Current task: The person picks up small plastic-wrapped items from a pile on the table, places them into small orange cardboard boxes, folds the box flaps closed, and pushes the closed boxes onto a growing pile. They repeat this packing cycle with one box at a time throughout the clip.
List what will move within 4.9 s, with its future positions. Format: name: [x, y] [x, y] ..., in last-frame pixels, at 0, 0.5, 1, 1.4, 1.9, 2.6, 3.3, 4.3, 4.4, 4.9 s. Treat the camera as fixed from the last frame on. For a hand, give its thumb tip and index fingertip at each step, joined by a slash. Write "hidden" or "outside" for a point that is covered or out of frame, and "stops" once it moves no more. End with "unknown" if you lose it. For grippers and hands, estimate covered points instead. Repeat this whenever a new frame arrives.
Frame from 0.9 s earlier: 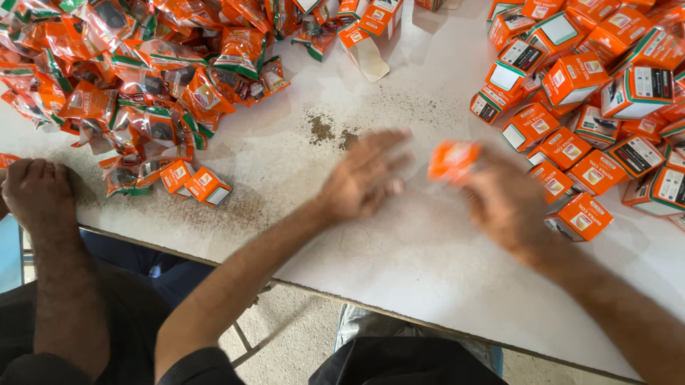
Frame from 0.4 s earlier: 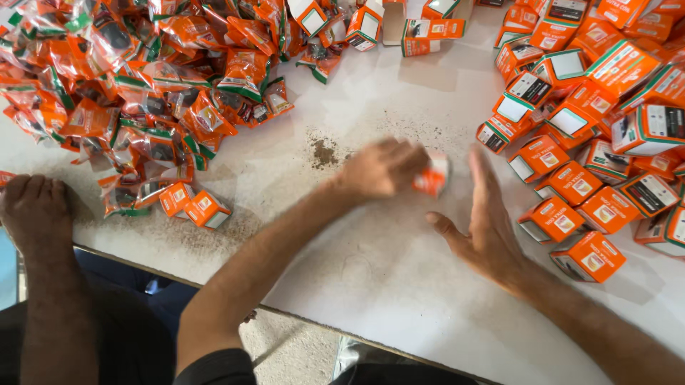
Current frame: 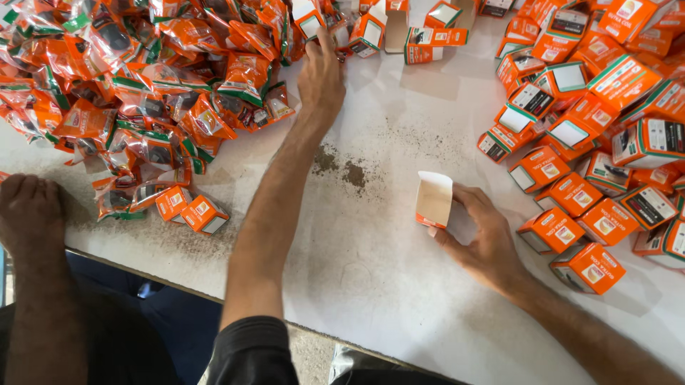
small orange cardboard box: [433, 201] [438, 214] [431, 210] [428, 210] [427, 215] [431, 223] [529, 206] stops
orange plastic-wrapped item: [336, 36] [424, 232] [431, 211] [425, 206] [423, 214] hidden hidden hidden hidden hidden
small orange cardboard box: [367, 34] [367, 34] [367, 34] [367, 34] [367, 34] [367, 34] [367, 34] [437, 197] [436, 197] [441, 195]
orange plastic-wrapped item: [336, 42] [336, 42] [336, 42] [336, 42] [336, 42] [336, 42] [336, 42] [365, 91] [363, 111] [436, 208]
left hand: [344, 65]/[321, 28] [408, 229]/[414, 212] [428, 215]/[428, 204] [426, 202]/[427, 190] [421, 207]/[422, 201] [421, 234]/[422, 221] [423, 76]/[429, 20] [364, 95]/[365, 70] [364, 122]/[366, 94] [425, 224]/[433, 201]
right hand: [434, 230]/[447, 188] [431, 243]/[439, 205] [423, 241]/[436, 200] [428, 237]/[443, 197] [428, 237]/[433, 215] [427, 238]/[442, 209] [447, 213]/[466, 167] [432, 226]/[445, 185] [430, 226]/[441, 190] [429, 229]/[437, 193]

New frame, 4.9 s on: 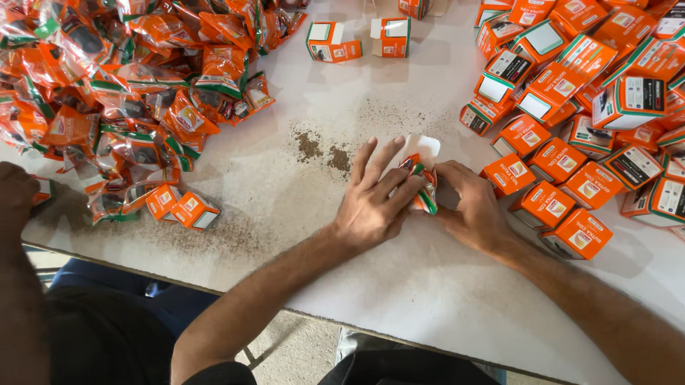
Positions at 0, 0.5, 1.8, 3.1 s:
small orange cardboard box: [422, 171] [417, 174] [419, 196] hidden
small orange cardboard box: [392, 37] [392, 37] [392, 37] [406, 39]
left hand: [414, 203]/[420, 179] [414, 171]/[406, 160] [415, 214]/[412, 201] [416, 59]/[416, 20]
right hand: [419, 207]/[424, 171] [417, 203]/[438, 159] [424, 204]/[427, 179] [418, 193]/[428, 149]

